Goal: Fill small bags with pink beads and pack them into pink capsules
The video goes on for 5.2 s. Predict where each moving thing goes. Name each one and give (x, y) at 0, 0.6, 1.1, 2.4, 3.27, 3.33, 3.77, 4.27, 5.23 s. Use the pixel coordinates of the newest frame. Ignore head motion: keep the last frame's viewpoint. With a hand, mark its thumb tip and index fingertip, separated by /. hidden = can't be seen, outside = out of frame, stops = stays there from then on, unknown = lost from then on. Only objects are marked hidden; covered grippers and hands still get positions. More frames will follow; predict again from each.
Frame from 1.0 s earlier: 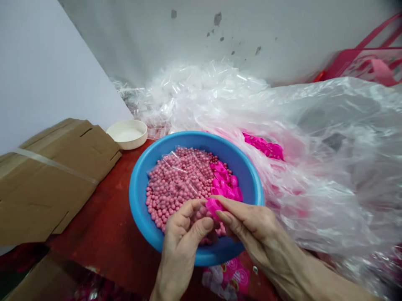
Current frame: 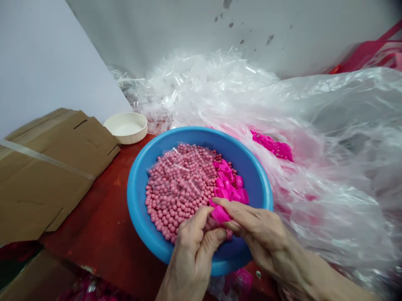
small clear container of pink beads: (211, 224) (217, 237) (211, 236) (181, 217) (198, 230) (199, 231) (200, 230) (200, 229) (204, 233)
bright pink hinged plastic cap: (224, 221) (226, 225) (216, 219) (206, 194) (221, 217) (221, 216) (215, 215) (213, 214) (219, 220)
left hand: (224, 224)/(230, 229) (232, 250)/(232, 215) (242, 265)/(221, 225) (186, 213)/(179, 210) (208, 232)/(199, 215) (210, 234)/(201, 217) (214, 232)/(210, 218) (212, 233)/(212, 223) (212, 234)/(216, 227)

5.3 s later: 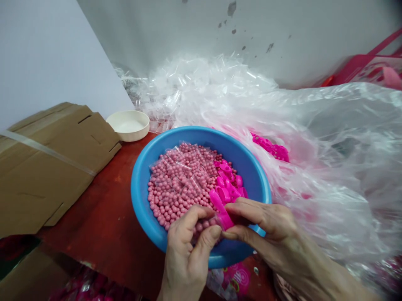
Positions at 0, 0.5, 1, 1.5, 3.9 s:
small clear container of pink beads: (207, 226) (201, 233) (217, 236) (216, 236) (209, 229)
bright pink hinged plastic cap: (222, 212) (223, 224) (231, 218) (228, 218) (224, 212)
left hand: (218, 224)/(219, 220) (215, 231)/(214, 232) (231, 245)/(225, 232) (224, 245)/(225, 236) (221, 237)/(216, 217)
right hand: (225, 219)/(228, 236) (217, 236)/(237, 251) (234, 222)/(246, 249) (231, 231)/(244, 249) (259, 258)/(235, 223)

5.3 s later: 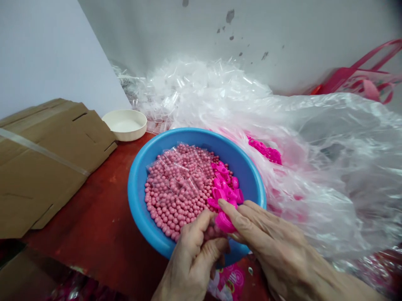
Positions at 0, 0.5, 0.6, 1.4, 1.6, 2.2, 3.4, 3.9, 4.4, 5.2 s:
small clear container of pink beads: (214, 230) (216, 222) (216, 222) (215, 223) (216, 224) (217, 225) (215, 228) (218, 236) (222, 242) (226, 251)
bright pink hinged plastic cap: (225, 222) (230, 210) (229, 215) (229, 210) (224, 213) (223, 211) (219, 218) (229, 230) (233, 238) (244, 238)
left hand: (223, 239)/(221, 216) (231, 229)/(234, 218) (232, 230)/(236, 215) (233, 233)/(235, 227) (233, 232)/(236, 223) (232, 232)/(235, 230) (223, 234)/(219, 210) (227, 235)/(233, 221) (223, 239)/(235, 219) (253, 285)/(252, 234)
right hand: (242, 229)/(212, 200) (255, 221)/(233, 207) (248, 221)/(226, 207) (249, 215)/(226, 199) (244, 215)/(220, 201) (241, 218)/(218, 201) (239, 230)/(222, 203) (241, 233)/(222, 213) (244, 248)/(222, 227) unknown

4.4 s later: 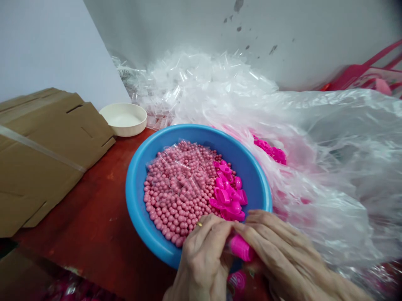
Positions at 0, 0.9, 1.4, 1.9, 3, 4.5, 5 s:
small clear container of pink beads: (227, 249) (232, 260) (247, 272) (242, 257) (232, 248) (236, 253) (232, 239)
bright pink hinged plastic cap: (242, 248) (255, 249) (262, 250) (266, 251) (254, 239) hidden (248, 239)
left hand: (228, 245)/(242, 225) (263, 300)/(263, 244) outside/(257, 274) (276, 283)/(255, 256) (245, 252)/(246, 246) (262, 267)/(260, 251) (253, 252)/(239, 221)

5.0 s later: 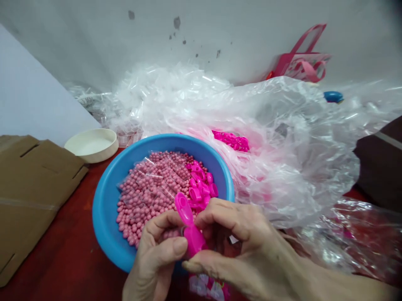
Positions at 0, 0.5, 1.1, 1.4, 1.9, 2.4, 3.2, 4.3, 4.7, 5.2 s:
small clear container of pink beads: (174, 234) (177, 239) (182, 237) (184, 239) (174, 235) (190, 236) (193, 237) (194, 233) (192, 236) (185, 226)
bright pink hinged plastic cap: (191, 230) (190, 232) (199, 223) (202, 226) (193, 223) (204, 218) (209, 224) (217, 220) (224, 216) (204, 244)
left hand: (190, 240)/(184, 217) (189, 233)/(180, 217) (206, 237)/(193, 215) (204, 246)/(194, 224) (194, 233)/(185, 224) (209, 237)/(199, 228) (211, 246)/(210, 235) (206, 236)/(208, 226) (195, 228)/(201, 230) (197, 228)/(198, 221)
right hand: (187, 264)/(199, 246) (193, 261)/(184, 240) (207, 233)/(204, 236) (210, 239)/(211, 237) (196, 239)/(204, 247) (209, 232)/(205, 223) (217, 237)/(227, 251) (219, 235)/(215, 224) (218, 218)/(205, 217) (208, 233)/(193, 219)

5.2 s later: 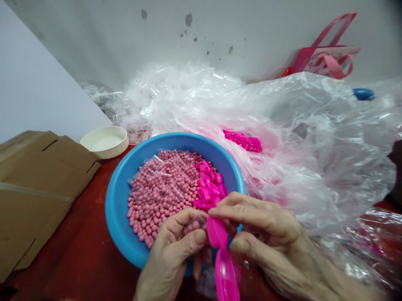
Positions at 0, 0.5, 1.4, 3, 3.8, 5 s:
small clear container of pink beads: (197, 227) (200, 225) (198, 228) (202, 241) (195, 226) (196, 229)
bright pink hinged plastic cap: (220, 247) (223, 221) (218, 221) hidden (212, 217) (208, 218)
left hand: (210, 229)/(211, 222) (208, 224)/(211, 216) (212, 229)/(214, 222) (240, 290)/(213, 225) (210, 233)/(208, 212) (211, 233)/(211, 222)
right hand: (225, 236)/(208, 220) (219, 224)/(219, 227) (222, 219)/(211, 215) unknown

